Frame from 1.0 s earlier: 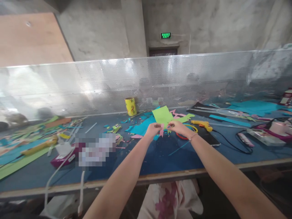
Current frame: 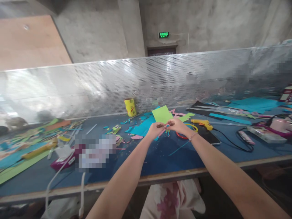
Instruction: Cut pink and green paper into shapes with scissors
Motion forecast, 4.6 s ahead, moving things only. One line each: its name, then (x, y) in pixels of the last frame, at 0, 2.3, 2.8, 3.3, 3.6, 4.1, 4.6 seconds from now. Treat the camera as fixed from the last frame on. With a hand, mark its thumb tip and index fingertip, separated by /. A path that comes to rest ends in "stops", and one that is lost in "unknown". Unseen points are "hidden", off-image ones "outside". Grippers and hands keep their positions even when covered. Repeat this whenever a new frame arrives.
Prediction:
pink paper strip: (162, 132) (163, 127) (164, 129) (165, 127) (163, 131) (158, 125) (155, 122)
pink and blue round paper ornament: (167, 127) (169, 122) (169, 123) (168, 123) (167, 124) (168, 132) (170, 134)
right hand: (166, 129)/(166, 127) (169, 121)/(169, 120) (168, 124)/(168, 123) (167, 124)/(167, 124) (167, 125)/(166, 122) (169, 125)/(169, 126) (178, 129)/(179, 129)

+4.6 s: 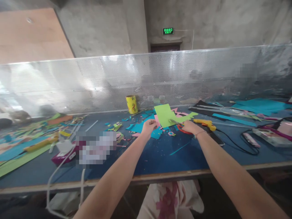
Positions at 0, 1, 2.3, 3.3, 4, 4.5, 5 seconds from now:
pink paper strip: (157, 120) (153, 117) (152, 117) (152, 116) (152, 117) (152, 117) (155, 118)
red and yellow scissors: (184, 128) (172, 130) (172, 130) (171, 129) (171, 129) (171, 129) hidden
left hand: (159, 124)/(157, 123) (155, 118)/(153, 120) (154, 118)/(152, 119) (155, 118)/(153, 119) stops
right hand: (180, 129)/(181, 128) (165, 128)/(169, 130) (168, 127)/(166, 129) (166, 125)/(167, 130) stops

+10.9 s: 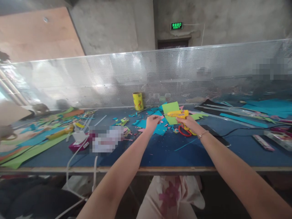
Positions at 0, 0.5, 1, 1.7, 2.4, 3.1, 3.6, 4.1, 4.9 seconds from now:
pink paper strip: (162, 118) (162, 117) (162, 117) (161, 117) (160, 117) (162, 118) (163, 119) (167, 125) (169, 124)
pink and blue round paper ornament: hidden hidden hidden hidden hidden (176, 130) (176, 131) (173, 125) (174, 123)
yellow hot glue gun: (180, 114) (179, 115) (180, 114) (179, 116) (199, 119) (215, 122) stops
left hand: (162, 118)/(161, 119) (163, 118)/(162, 119) (163, 118)/(162, 119) (162, 116)/(161, 118) (161, 117)/(160, 118) (163, 119)/(163, 120) (165, 120)/(164, 121) (168, 126)/(169, 124) (170, 125)/(169, 125)

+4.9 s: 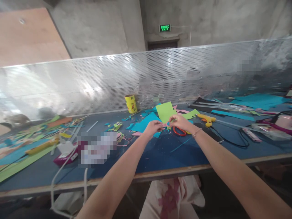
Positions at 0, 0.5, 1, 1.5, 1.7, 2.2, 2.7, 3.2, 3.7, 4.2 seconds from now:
left hand: (165, 126)/(164, 126) (164, 125)/(164, 125) (165, 125)/(164, 125) (165, 125)/(165, 125) (166, 126)/(165, 125) (167, 125)/(165, 125) (167, 125)/(165, 125) (167, 126)/(165, 124) (166, 124)/(162, 120) (167, 124)/(162, 120)

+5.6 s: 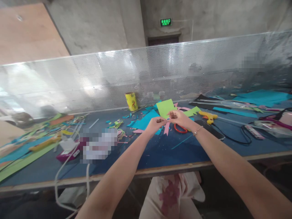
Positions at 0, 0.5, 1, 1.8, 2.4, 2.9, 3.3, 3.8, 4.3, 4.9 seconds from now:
pink paper strip: (167, 128) (159, 120) (155, 117) (146, 111) (150, 112) stops
pink and blue round paper ornament: (168, 120) (156, 112) (151, 111) (140, 108) (143, 108) (145, 108) (145, 109) (146, 108) (145, 109) (144, 110)
red and yellow scissors: (181, 127) (181, 127) (181, 125) (172, 125) stops
left hand: (168, 122)/(167, 122) (157, 115)/(155, 114) (154, 114)/(152, 113) (145, 109)/(143, 111) (147, 110)/(144, 110) (148, 111)/(145, 110) (148, 110)/(145, 110) (150, 111)/(146, 111) (148, 111)/(147, 111) (146, 110)/(146, 110)
right hand: (168, 121)/(168, 116) (177, 120)/(177, 121) (181, 128)/(182, 124) (168, 126)/(167, 123) (167, 125)/(165, 124) stops

